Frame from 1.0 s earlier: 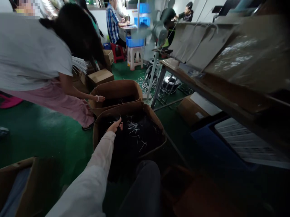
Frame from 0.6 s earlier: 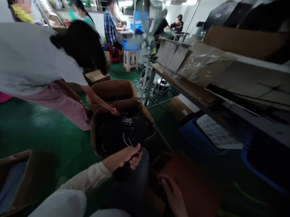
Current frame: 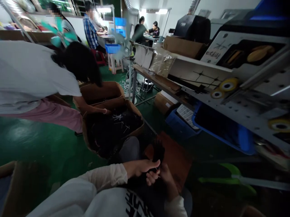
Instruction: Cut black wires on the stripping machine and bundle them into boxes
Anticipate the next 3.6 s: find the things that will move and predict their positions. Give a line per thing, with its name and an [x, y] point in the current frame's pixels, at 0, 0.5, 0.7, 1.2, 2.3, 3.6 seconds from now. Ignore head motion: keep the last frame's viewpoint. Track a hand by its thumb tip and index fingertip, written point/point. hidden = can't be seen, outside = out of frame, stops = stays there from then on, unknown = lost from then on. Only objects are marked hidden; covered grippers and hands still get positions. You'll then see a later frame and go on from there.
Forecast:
bundle of black wires: [152, 169] [150, 182] [150, 182] [152, 176] [152, 171] [153, 176]
white twist tie: hidden hidden hidden [160, 152] [159, 166] hidden
left hand: [162, 164]/[156, 174] [165, 184]/[162, 182] [164, 184]/[159, 179] [157, 169]/[158, 169] [161, 164]/[158, 168] [158, 167]/[159, 164]
right hand: [156, 165]/[155, 169] [162, 173]/[159, 172] [161, 171]/[158, 170] [158, 169]/[157, 169] [162, 166]/[160, 166] [159, 167]/[158, 167]

